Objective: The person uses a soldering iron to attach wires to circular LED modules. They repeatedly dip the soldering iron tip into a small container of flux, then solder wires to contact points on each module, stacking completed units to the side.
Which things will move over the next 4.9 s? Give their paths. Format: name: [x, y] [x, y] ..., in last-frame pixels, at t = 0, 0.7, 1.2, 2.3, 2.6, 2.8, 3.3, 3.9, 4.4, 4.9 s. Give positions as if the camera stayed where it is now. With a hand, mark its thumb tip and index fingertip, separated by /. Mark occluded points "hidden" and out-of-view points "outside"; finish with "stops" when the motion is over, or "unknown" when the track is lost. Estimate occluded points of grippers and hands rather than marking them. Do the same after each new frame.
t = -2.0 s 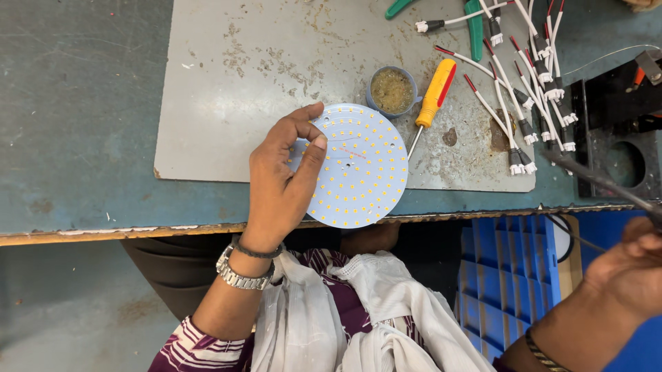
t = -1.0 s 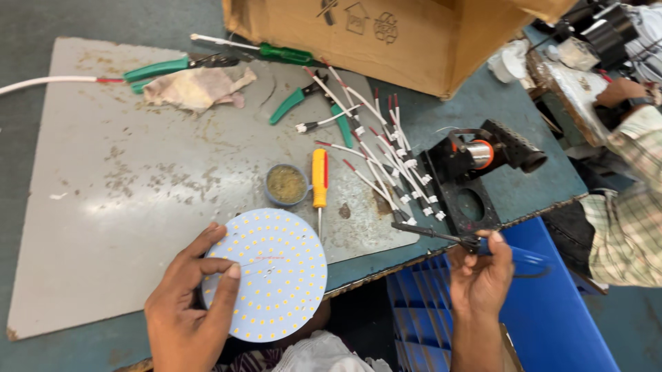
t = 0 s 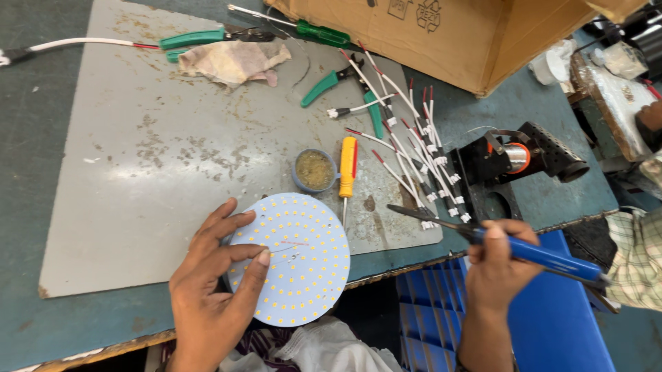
blue soldering iron: [496, 242] [442, 234] [438, 229] [431, 226] [430, 226] [429, 221] [429, 228] [437, 221] [441, 220] [455, 221]
short solder wire: [282, 249] [282, 245] [283, 245] [280, 257] [280, 256] [279, 256] [281, 254] [287, 250] [276, 249] [279, 347]
left hand: [263, 258]/[263, 250] [266, 253]/[262, 253] [269, 253]/[262, 254] [267, 271]/[262, 271] [266, 268]/[262, 268] [266, 269]/[263, 269] [270, 270]/[267, 267] [275, 267]/[274, 263] [265, 262]/[260, 259] [260, 352]/[257, 350]
right hand: [495, 225]/[493, 227] [437, 221]/[436, 226] [431, 216]/[433, 221] [422, 217]/[423, 218] [420, 216]/[422, 217] [418, 209]/[419, 213] [419, 216]/[421, 219] [436, 208]/[434, 215] [439, 205]/[436, 213] [471, 209]/[465, 215]

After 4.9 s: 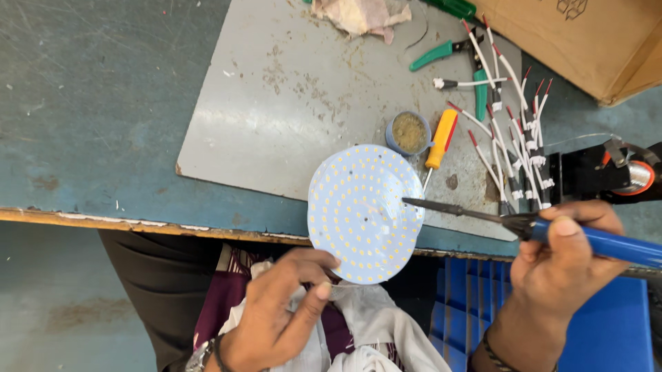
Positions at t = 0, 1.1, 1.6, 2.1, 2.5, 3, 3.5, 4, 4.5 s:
blue soldering iron: [544, 229] [519, 217] [512, 211] [517, 217] [518, 227] [514, 223] [515, 228] [532, 234] [532, 231]
round LED board: [361, 219] [227, 144] stops
round LED board: [376, 205] [376, 205] [376, 205] [376, 205] [376, 205] [376, 205] [376, 205] [354, 214] [167, 120]
short solder wire: [341, 286] [365, 194] [364, 199] [368, 196] [367, 207] [368, 205] hidden hidden hidden
left hand: [325, 285]/[321, 282] [352, 203]/[350, 197] [352, 206]/[350, 202] [360, 201]/[358, 195] [358, 213]/[356, 207] [360, 211]/[358, 205] [350, 208]/[351, 202] [316, 278]/[312, 274] [232, 183]/[226, 182]
right hand: [569, 220]/[558, 226] [519, 204]/[514, 208] [505, 196]/[501, 201] [508, 202]/[507, 205] [513, 212]/[510, 216] [501, 209]/[499, 211] [502, 212]/[502, 215] [547, 220]/[534, 224] [539, 218]/[530, 223]

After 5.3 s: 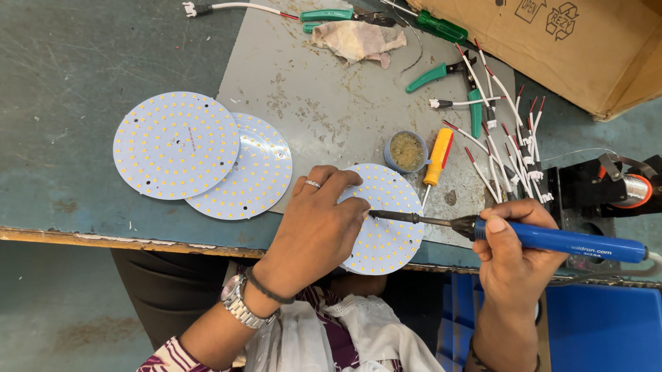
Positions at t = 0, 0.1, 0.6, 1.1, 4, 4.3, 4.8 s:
blue soldering iron: [507, 231] [507, 231] [511, 233] [531, 235] [617, 265] [520, 221] [522, 215]
long solder wire: [422, 50] [422, 50] [422, 50] [422, 50] hidden [424, 247] [392, 237]
left hand: [359, 218]/[364, 207] [353, 214]/[361, 199] [329, 207]/[339, 187] [327, 205]/[335, 189] [408, 158]/[414, 151] [384, 279]/[377, 254] [369, 249]/[378, 225]
right hand: [495, 217]/[494, 220] [495, 218]/[495, 219] [500, 218]/[499, 221] [534, 222]/[528, 227] [594, 294]/[625, 271] [434, 249]/[512, 241] [428, 234]/[518, 224]

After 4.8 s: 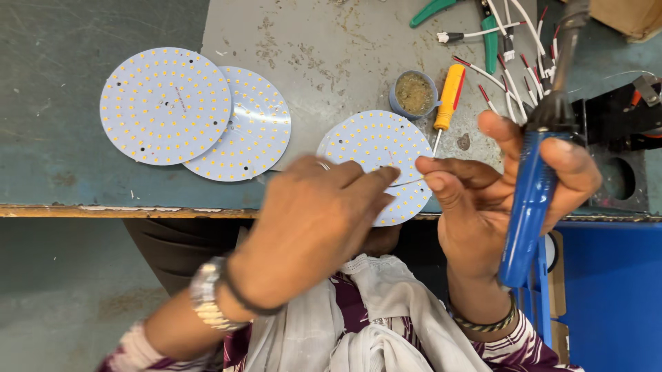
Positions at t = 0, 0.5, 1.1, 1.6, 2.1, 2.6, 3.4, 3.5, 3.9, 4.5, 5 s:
blue soldering iron: [545, 145] [547, 148] [560, 192] [526, 164] [535, 167] [538, 175] [544, 179] [560, 182] [562, 196] [553, 191] [521, 173]
round LED board: [376, 168] [376, 168] [376, 168] [376, 168] [376, 168] [376, 168] [376, 168] [376, 168] [363, 176] [223, 124] [225, 122]
long solder wire: [401, 184] [338, 190] [325, 186] [325, 180] [326, 180] [334, 183] [327, 179] [324, 194] [307, 229] [325, 200] [337, 179]
left hand: [378, 196]/[386, 170] [332, 194]/[328, 185] [341, 194]/[337, 188] [343, 187]/[338, 180] [346, 186]/[341, 179] [356, 193]/[350, 187] [347, 189]/[341, 182] [343, 203]/[337, 200] [304, 234]/[302, 229] [278, 188]/[269, 186] [356, 186]/[353, 182]
right hand: [440, 176]/[540, 155] [460, 187]/[546, 157] [585, 180]/[565, 181] [517, 144]/[511, 155] [530, 147]/[521, 160] [536, 156]/[530, 168] [550, 160]/[540, 173] [571, 164]/[558, 178] [591, 185]/[580, 193] [573, 179]/[557, 188] [519, 156]/[514, 166]

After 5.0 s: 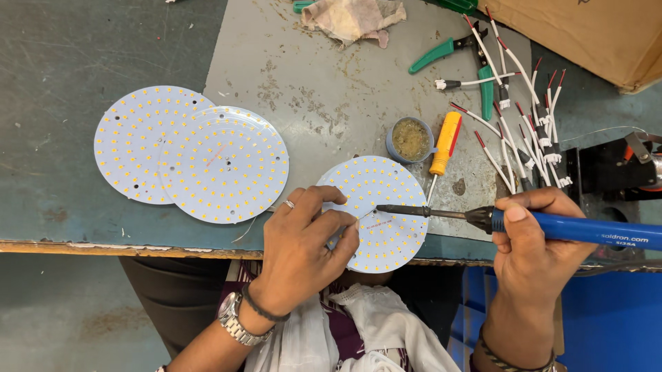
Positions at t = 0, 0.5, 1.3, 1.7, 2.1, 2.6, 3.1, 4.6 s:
blue soldering iron: [518, 222] [517, 224] [534, 226] [516, 228] [517, 228] [525, 204] [520, 216] [571, 236]
long solder wire: [333, 222] [334, 222] [335, 228] [334, 229] [336, 225] [319, 247] [308, 259] [269, 217]
left hand: [352, 228]/[349, 224] [354, 227]/[352, 224] [353, 232]/[350, 230] [353, 232]/[350, 230] [356, 228]/[354, 226] [348, 252]/[344, 247] [356, 282]/[351, 280] [271, 216]/[261, 218]
right hand: [515, 205]/[511, 215] [505, 206]/[506, 213] [539, 209]/[532, 221] [507, 211]/[504, 219] [505, 212]/[505, 218] [524, 186]/[521, 196] [518, 197]/[513, 206] [610, 232]/[589, 236]

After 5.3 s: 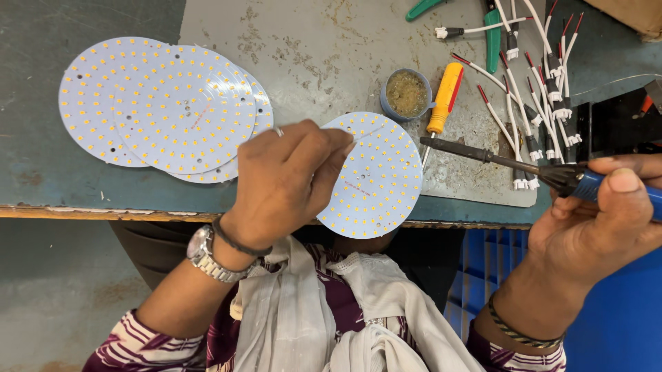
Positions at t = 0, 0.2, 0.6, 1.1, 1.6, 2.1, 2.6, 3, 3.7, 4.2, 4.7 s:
blue soldering iron: [588, 185] [585, 182] [583, 176] [599, 185] [556, 194] [534, 194] [535, 190] [535, 190] [543, 183] [537, 186] [552, 188]
round LED board: [363, 175] [364, 175] [365, 175] [378, 184] stops
long solder wire: [343, 145] [341, 154] [352, 142] [349, 128] [317, 172] [314, 177] [316, 173] [318, 173] [319, 170] [320, 171] [306, 171]
left hand: [350, 144]/[348, 139] [345, 158]/[339, 158] [358, 142]/[352, 133] [351, 130]/[345, 125] [361, 192]/[356, 190] [363, 199]/[355, 196] [369, 194]/[361, 191] [372, 194]/[364, 192] [374, 195]/[365, 192] [374, 194]/[368, 190] [356, 191]/[350, 184]
right hand: [623, 181]/[597, 188] [617, 178]/[593, 183] [613, 172]/[585, 179] [634, 181]/[597, 184] [571, 182]/[557, 189] [532, 178]/[527, 184] [531, 172]/[529, 177] [529, 175]/[527, 181] [544, 168]/[540, 177] [538, 169]/[535, 178] [570, 174]/[558, 181]

